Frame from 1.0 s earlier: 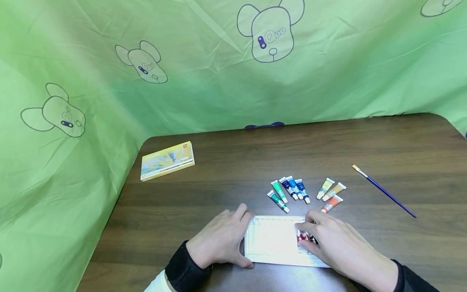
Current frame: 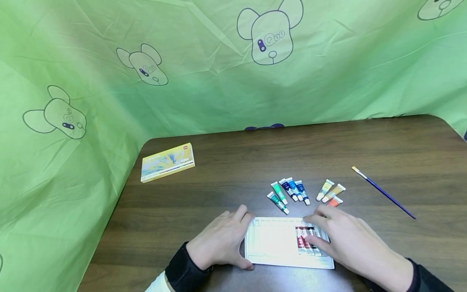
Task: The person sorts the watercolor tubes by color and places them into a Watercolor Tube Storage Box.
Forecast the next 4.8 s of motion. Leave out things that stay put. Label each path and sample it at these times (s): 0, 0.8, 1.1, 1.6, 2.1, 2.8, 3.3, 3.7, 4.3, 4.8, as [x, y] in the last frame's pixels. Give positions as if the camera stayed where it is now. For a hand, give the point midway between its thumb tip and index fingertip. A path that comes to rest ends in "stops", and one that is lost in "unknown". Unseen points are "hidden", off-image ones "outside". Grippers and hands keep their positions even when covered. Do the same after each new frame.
orange-red paint tube: [334, 203] [328, 209] [334, 215] [343, 218] [342, 214] [339, 215] [337, 216] [313, 219] [296, 234] [295, 239]
right hand: [310, 234] [335, 215] [339, 219] [348, 220] [354, 219] [347, 218] [343, 220] [320, 225] [299, 236] [296, 240]

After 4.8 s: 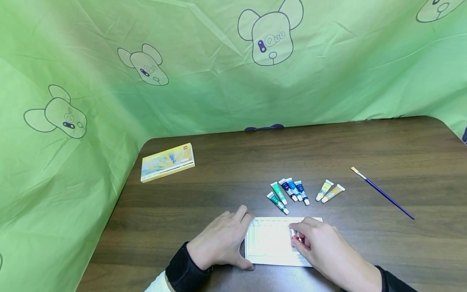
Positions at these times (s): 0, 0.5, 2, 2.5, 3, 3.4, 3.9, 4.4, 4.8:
ochre paint tube: [333, 193] [333, 193] [333, 193] [331, 196] [338, 205] [340, 207] [341, 208] [342, 210] [338, 212]
right hand: [296, 240] [296, 242] [330, 208] [338, 202] [347, 207] [348, 210] [349, 212] stops

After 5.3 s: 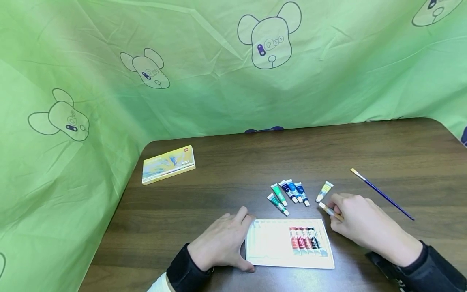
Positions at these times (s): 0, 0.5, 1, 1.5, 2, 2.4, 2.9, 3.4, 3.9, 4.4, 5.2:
ochre paint tube: [331, 212] [314, 220] [300, 233] [294, 236] [290, 237] [289, 240] stops
right hand: [338, 216] [320, 223] [301, 236] [293, 237] [291, 239] [293, 244] [293, 245] [292, 245] [292, 245] [292, 245] [319, 210]

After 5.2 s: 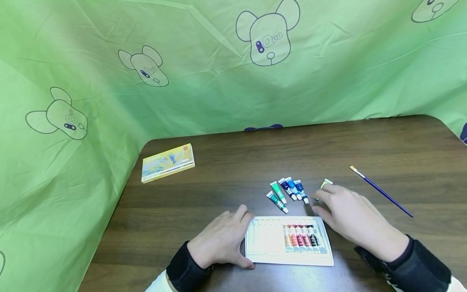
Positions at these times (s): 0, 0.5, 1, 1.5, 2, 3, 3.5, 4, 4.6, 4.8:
lemon yellow paint tube: [325, 186] [322, 193] [327, 196] [328, 196] [330, 196] [330, 196] [329, 199] [321, 202] [291, 227] [287, 230]
right hand: [318, 208] [329, 195] [333, 199] [334, 198] [334, 198] [335, 200] [335, 202] [327, 205] [295, 232] [291, 234]

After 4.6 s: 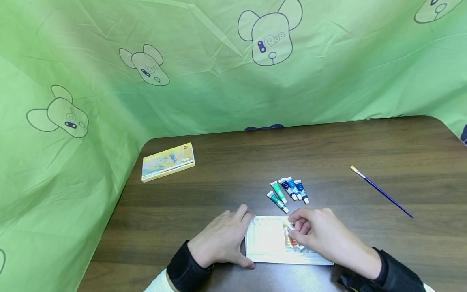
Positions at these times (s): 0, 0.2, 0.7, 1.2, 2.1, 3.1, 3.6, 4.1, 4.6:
lemon yellow paint tube: [291, 227] [287, 230] [283, 233] [282, 236] stops
right hand: [295, 232] [291, 234] [285, 234] [284, 239] [285, 242] [284, 240] [283, 238] [299, 214] [311, 194]

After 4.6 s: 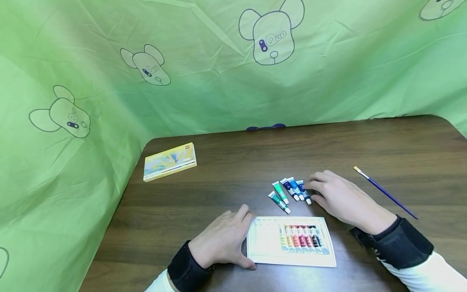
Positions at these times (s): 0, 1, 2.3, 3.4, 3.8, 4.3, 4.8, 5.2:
dark blue paint tube: [304, 191] [320, 193] [331, 195] [316, 209] [298, 224] [285, 230] [281, 234] [281, 237]
right hand: [313, 194] [327, 196] [340, 198] [323, 214] [303, 229] [288, 233] [284, 233] [283, 238]

